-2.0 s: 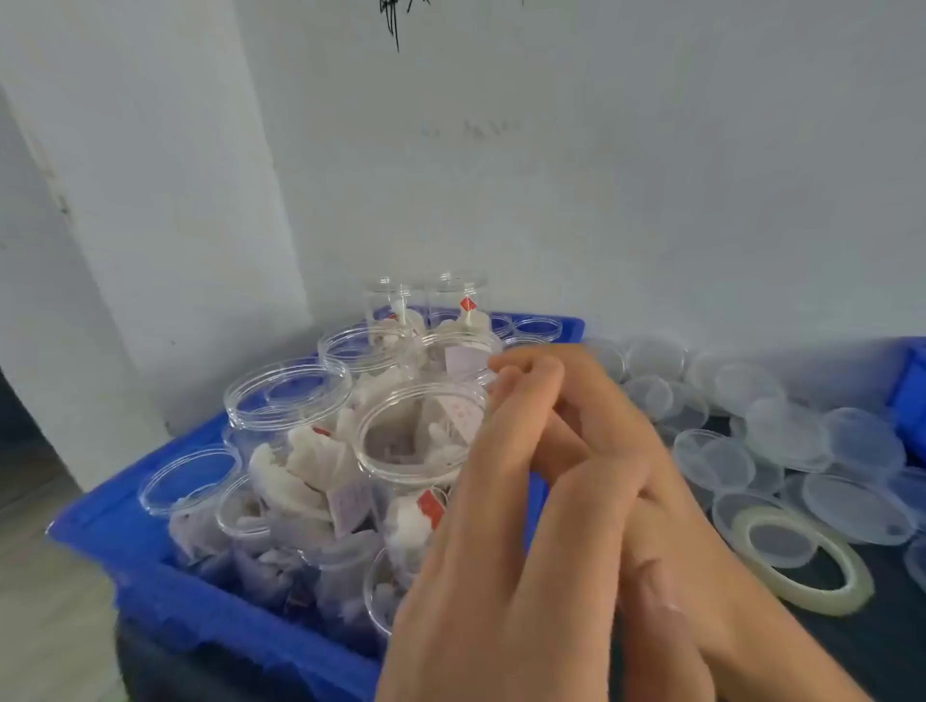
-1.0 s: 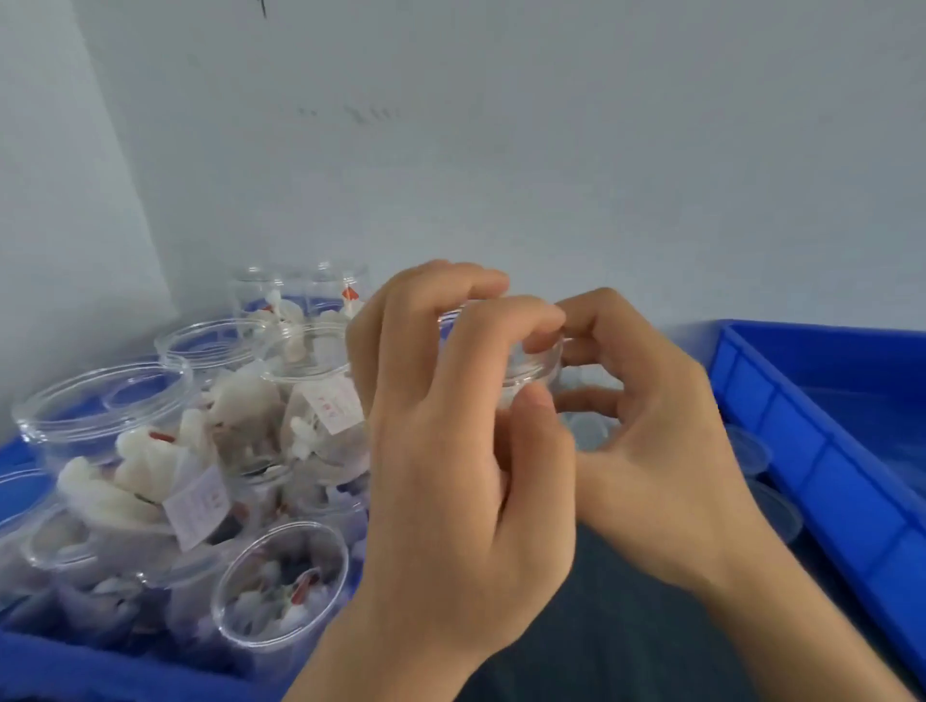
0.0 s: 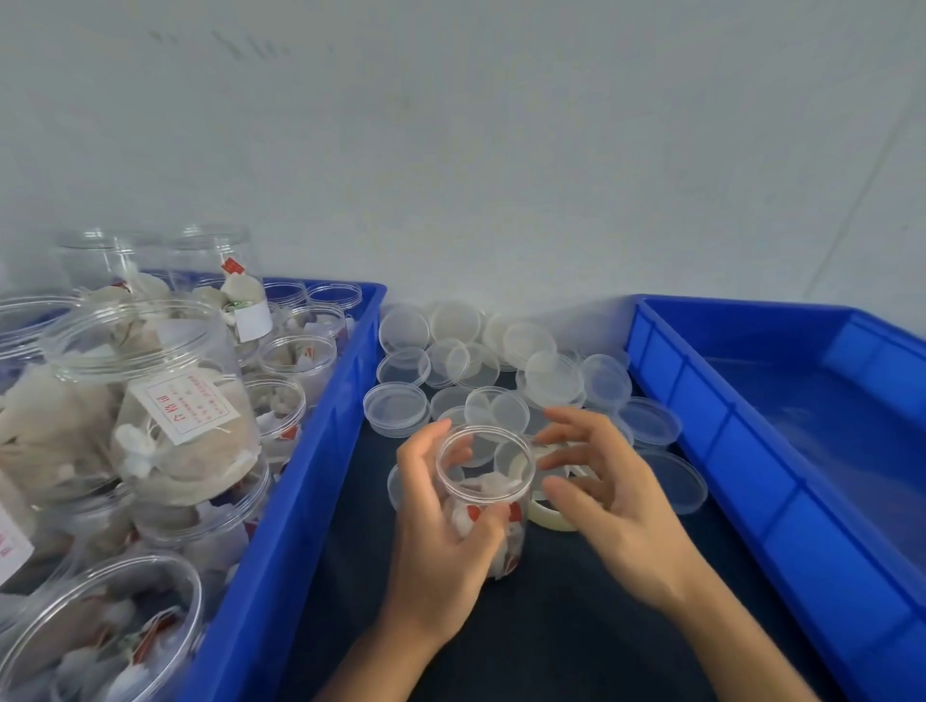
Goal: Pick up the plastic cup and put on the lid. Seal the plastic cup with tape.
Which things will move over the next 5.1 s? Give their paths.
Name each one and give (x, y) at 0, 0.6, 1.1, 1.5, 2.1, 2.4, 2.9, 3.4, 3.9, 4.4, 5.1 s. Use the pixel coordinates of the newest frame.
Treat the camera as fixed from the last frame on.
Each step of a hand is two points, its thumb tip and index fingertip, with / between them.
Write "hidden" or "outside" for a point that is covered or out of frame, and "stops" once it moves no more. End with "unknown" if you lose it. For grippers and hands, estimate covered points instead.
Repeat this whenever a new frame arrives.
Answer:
clear plastic cup of tea bags: hidden (466, 490) (478, 487) (484, 488) (507, 487) (516, 501) (508, 500) (506, 496) (506, 487) (504, 485) (478, 470)
translucent round plastic lid: hidden hidden (547, 377) (561, 348) (516, 414) (522, 418) (517, 430) (519, 430) (513, 420) (511, 427) (475, 422)

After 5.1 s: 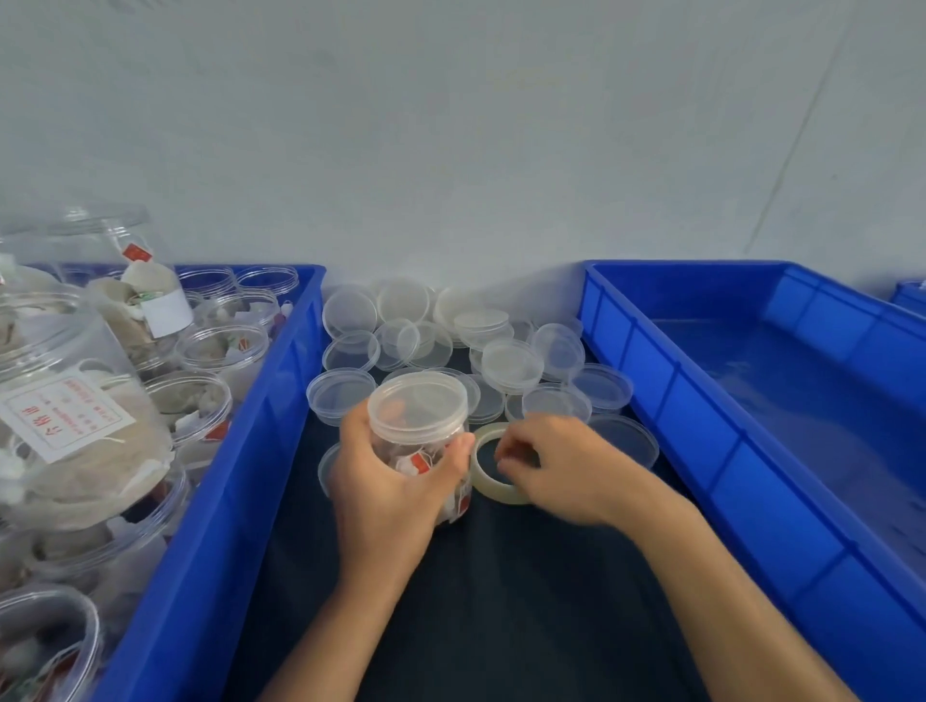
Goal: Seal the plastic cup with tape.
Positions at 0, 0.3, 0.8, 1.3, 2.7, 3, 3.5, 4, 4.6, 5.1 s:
clear plastic cup of tea bags: (424, 453) (423, 447) (417, 433) stops
roll of clear yellowish tape: (508, 463) (507, 461) (507, 431) (491, 427) (498, 443) (496, 443) (491, 447) (504, 446) (496, 439) (504, 437)
left hand: (471, 443)/(399, 394) (471, 442)/(400, 392) (469, 449)/(416, 398) (518, 472)/(513, 449) (503, 451)/(522, 450) (504, 455)/(522, 474) (481, 428)/(495, 488) (522, 479)/(537, 482) (497, 438)/(510, 496) (502, 440)/(525, 484)
right hand: (502, 465)/(504, 469) (490, 499)/(507, 490) (531, 402)/(507, 419) (499, 440)/(487, 406) (510, 400)/(496, 446) (492, 422)/(480, 448) (488, 406)/(488, 464) (511, 395)/(491, 438) (484, 415)/(479, 457) (495, 423)/(474, 431)

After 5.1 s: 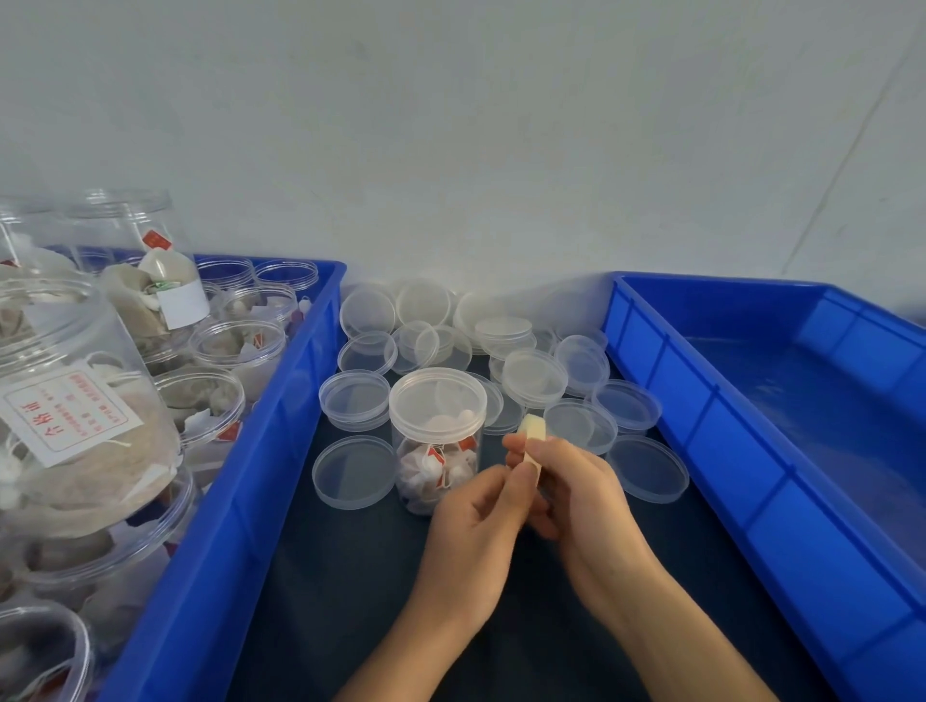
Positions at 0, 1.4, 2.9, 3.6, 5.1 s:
roll of clear yellowish tape: (532, 459) (520, 480) (513, 495) (508, 482) (495, 487)
left hand: (529, 462)/(550, 509) (513, 471)/(531, 490) (526, 472)/(538, 484) (502, 465)/(521, 469) (502, 472)/(509, 444)
right hand: (524, 443)/(499, 450) (519, 452)/(517, 452) (540, 438)/(550, 442) (525, 436)/(526, 449) (497, 451)/(489, 445)

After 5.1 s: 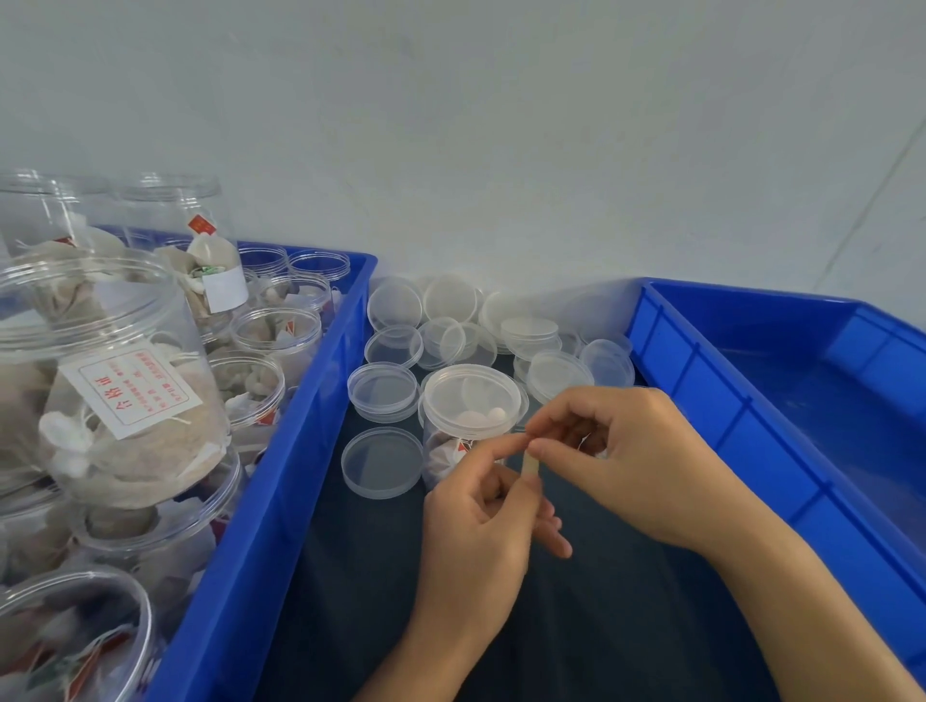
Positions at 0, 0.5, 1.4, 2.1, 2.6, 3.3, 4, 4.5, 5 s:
clear plastic cup of tea bags: (464, 436) (464, 436) (468, 435) (474, 471) (462, 470) (464, 483) (454, 476) stops
translucent round plastic lid: (472, 398) (472, 398) (473, 396) (478, 403) (474, 421) (487, 423) (475, 414) (463, 407) (466, 406)
roll of clear yellowish tape: (530, 485) (531, 516) (540, 494) (562, 495) (565, 517) (577, 526) (507, 511) (538, 472) (540, 488)
left hand: (536, 471)/(545, 443) (540, 466)/(540, 439) (521, 480)/(530, 440) (499, 433)/(425, 339) (540, 503)/(470, 358) (518, 447)/(479, 359) (484, 406)/(460, 364) (469, 403)/(440, 361) (482, 408)/(441, 353)
right hand: (533, 450)/(526, 444) (520, 444)/(527, 441) (559, 419)/(551, 423) (527, 431)/(523, 428) (511, 460)/(503, 453) (509, 448)/(556, 452) (529, 444)/(532, 454) (525, 485)/(515, 424) (513, 430)/(513, 423)

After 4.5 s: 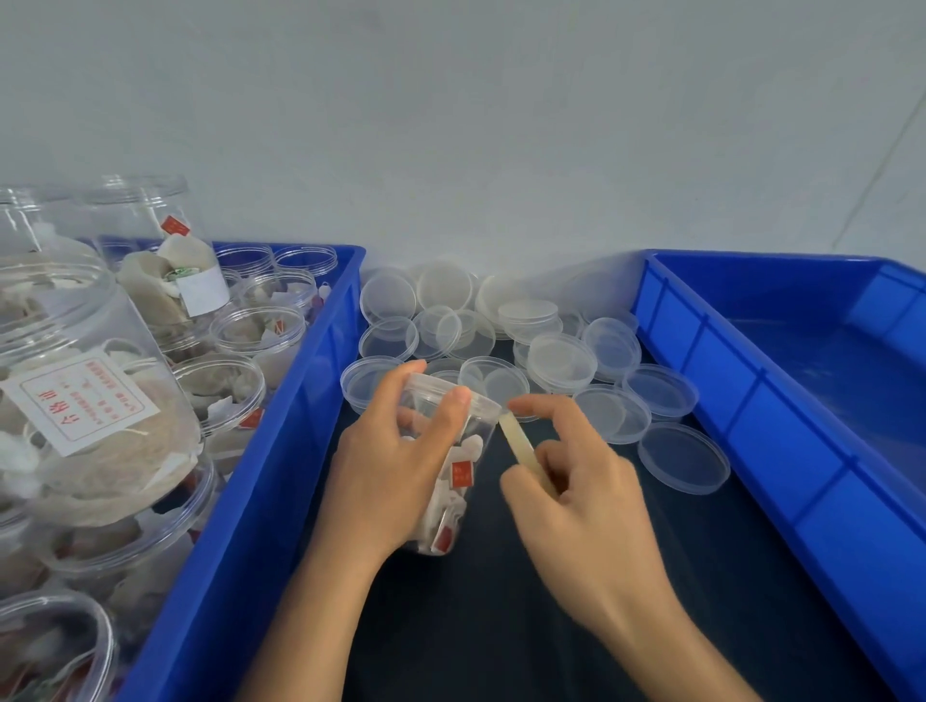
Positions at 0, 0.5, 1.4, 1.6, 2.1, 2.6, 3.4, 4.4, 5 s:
clear plastic cup of tea bags: (446, 466) (450, 464) (442, 470) (443, 469) (443, 470) (444, 471) (452, 473) (460, 483) (465, 502)
translucent round plastic lid: (454, 398) (456, 397) (450, 399) (450, 399) (450, 399) (452, 400) (458, 392) (475, 389) (483, 403)
roll of clear yellowish tape: (531, 463) (536, 479) (536, 471) (538, 475) (537, 470) (545, 454) (558, 427) (571, 434) (583, 447)
left hand: (454, 394)/(427, 351) (466, 399)/(426, 343) (484, 409)/(430, 353) (474, 401)/(429, 358) (454, 391)/(429, 358) (474, 402)/(430, 358) (460, 376)/(462, 377) (435, 370)/(494, 397) (438, 378)/(530, 399)
right hand: (517, 478)/(504, 414) (504, 419)/(505, 412) (483, 403)/(498, 419) (487, 402)/(498, 418) (488, 410)/(498, 421) (478, 405)/(501, 421) (501, 388)/(546, 417) (531, 400)/(498, 375) (542, 426)/(514, 448)

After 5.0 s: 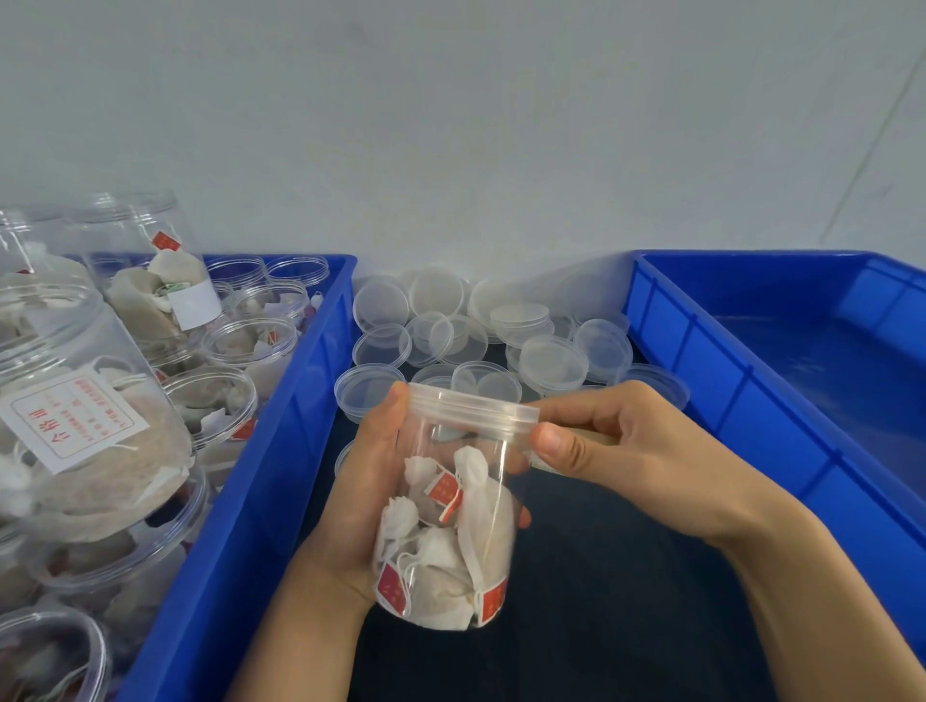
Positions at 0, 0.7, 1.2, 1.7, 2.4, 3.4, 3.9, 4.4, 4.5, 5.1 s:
clear plastic cup of tea bags: (456, 507) (443, 486) (448, 495) (452, 504) (462, 476) (458, 486) (469, 487) (473, 478) (465, 479) (463, 486)
translucent round plastic lid: (472, 408) (455, 391) (463, 397) (470, 403) (462, 398) (458, 398) (481, 409) (474, 405) (466, 405) (473, 409)
roll of clear yellowish tape: (567, 449) (608, 434) (587, 440) (574, 466) (556, 425) (555, 430) (554, 433) (549, 433) (552, 430) (568, 440)
left hand: (426, 385)/(516, 402) (401, 372)/(488, 411) unknown
right hand: (526, 430)/(501, 452) (566, 398)/(558, 399) (548, 395)/(540, 403) (530, 417)/(493, 389) (507, 407)/(510, 389) (510, 396)/(532, 414) (509, 404)/(497, 393) (499, 420)/(500, 381) (524, 420)/(516, 386) (528, 417)/(551, 419)

